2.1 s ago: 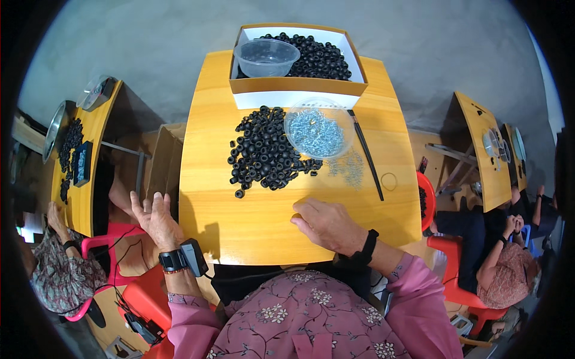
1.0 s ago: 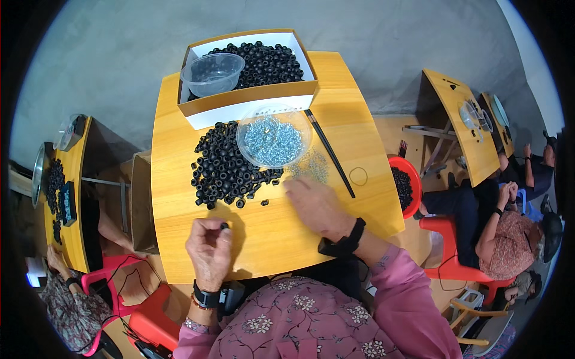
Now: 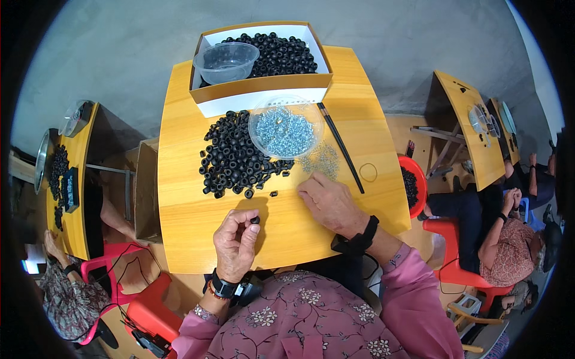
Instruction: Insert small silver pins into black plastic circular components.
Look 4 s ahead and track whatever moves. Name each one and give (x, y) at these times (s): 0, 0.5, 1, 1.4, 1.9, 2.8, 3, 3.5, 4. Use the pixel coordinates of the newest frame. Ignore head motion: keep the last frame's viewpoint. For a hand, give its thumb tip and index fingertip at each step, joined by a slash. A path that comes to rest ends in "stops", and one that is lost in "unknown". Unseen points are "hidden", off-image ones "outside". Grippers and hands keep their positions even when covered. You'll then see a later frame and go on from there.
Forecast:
small silver pin: hidden (260, 212) (256, 215) (252, 217) (253, 217) hidden hidden (248, 216) (250, 218)
left hand: (258, 224)/(256, 217) (262, 228)/(253, 219) (257, 224)/(256, 218) (256, 223)/(255, 212) (256, 223)/(252, 213) (254, 224)/(250, 214) stops
right hand: (304, 195)/(305, 191) (276, 217)/(268, 210) (262, 223)/(261, 218) (261, 218)/(256, 211) (264, 221)/(254, 213) (264, 224)/(257, 217) (266, 225)/(260, 219) (288, 197)/(285, 189) (281, 198)/(279, 191)

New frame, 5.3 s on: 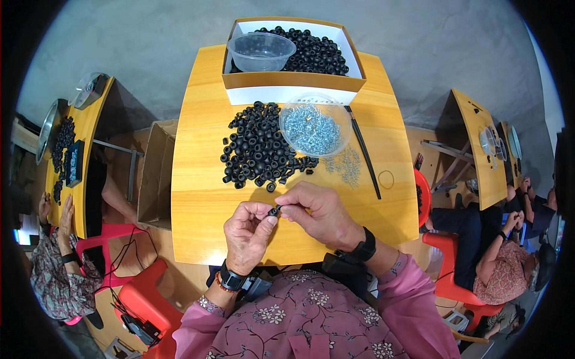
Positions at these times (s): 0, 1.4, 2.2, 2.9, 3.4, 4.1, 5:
black plastic ring component: (273, 212) (273, 213) (270, 215) (278, 217) (284, 219) stops
left hand: (274, 217)/(269, 210) (275, 217)/(271, 211) (271, 217)/(268, 212) (277, 218)/(274, 214) (282, 219)/(283, 213) stops
right hand: (285, 210)/(281, 202) (284, 214)/(278, 209) (281, 219)/(271, 207) (281, 230)/(280, 214) (299, 223)/(282, 212) (292, 222)/(300, 218) (292, 221)/(289, 216)

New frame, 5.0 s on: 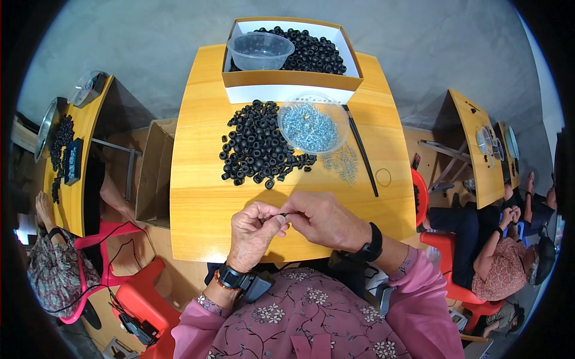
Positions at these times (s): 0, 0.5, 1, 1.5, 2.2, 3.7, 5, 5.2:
left hand: (280, 217)/(280, 213) (278, 218)/(280, 213) (278, 220)/(279, 213) (280, 223)/(280, 215) (281, 217)/(280, 210) (274, 208)/(278, 202) (272, 206)/(276, 206) (276, 211)/(280, 211)
right hand: (290, 218)/(287, 212) (291, 220)/(289, 215) (292, 220)/(289, 216) (292, 223)/(289, 217) (292, 218)/(288, 217) (278, 213)/(281, 201) (282, 218)/(281, 198) (282, 222)/(279, 201)

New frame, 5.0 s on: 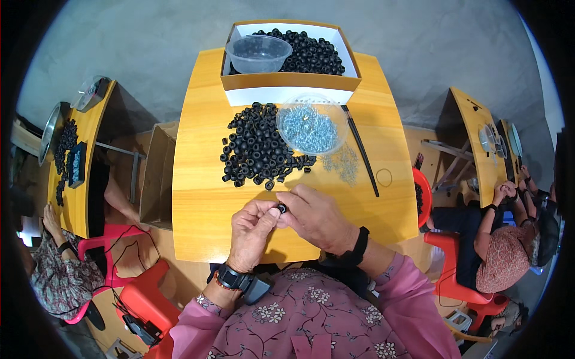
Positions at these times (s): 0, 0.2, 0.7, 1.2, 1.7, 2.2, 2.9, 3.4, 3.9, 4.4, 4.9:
black plastic ring component: (281, 208) (279, 212) (215, 202) (160, 191) hidden hidden hidden hidden hidden hidden hidden
black plastic ring component: (270, 185) (270, 185) (270, 185) (270, 185) (280, 200) (296, 213) (305, 219) (275, 204) (281, 205) (285, 206) (287, 208)
small silver pin: hidden hidden hidden hidden hidden hidden hidden hidden hidden (317, 205) (290, 207)
left hand: (272, 208)/(276, 207) (276, 213)/(280, 212) (274, 211)/(279, 212) (160, 197)/(155, 188) (183, 196)/(180, 186) (291, 215)/(292, 205) (305, 226)/(303, 216) (277, 208)/(271, 202) (282, 211)/(276, 204) (284, 211)/(281, 205) (283, 213)/(284, 207)
right hand: (282, 220)/(280, 199) (282, 224)/(278, 202) (277, 222)/(280, 209) (300, 218)/(300, 202) (289, 205)/(291, 202) (299, 222)/(302, 211) (312, 222)/(311, 221) (369, 179)/(366, 172) (352, 201)/(351, 194) (325, 211)/(326, 207) (298, 207)/(302, 203)

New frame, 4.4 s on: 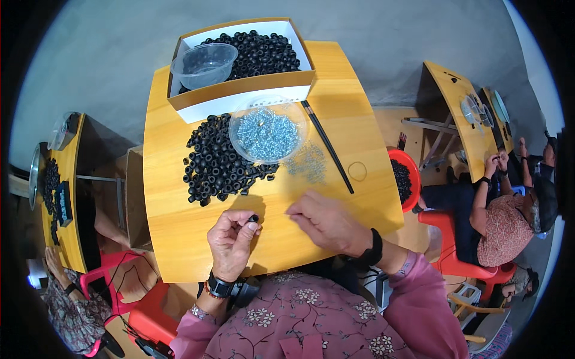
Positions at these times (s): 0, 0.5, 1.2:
small silver pin: (286, 214) (259, 219) (253, 218)
right hand: (295, 219)/(295, 214) (266, 218)/(270, 213) (266, 221)/(259, 215)

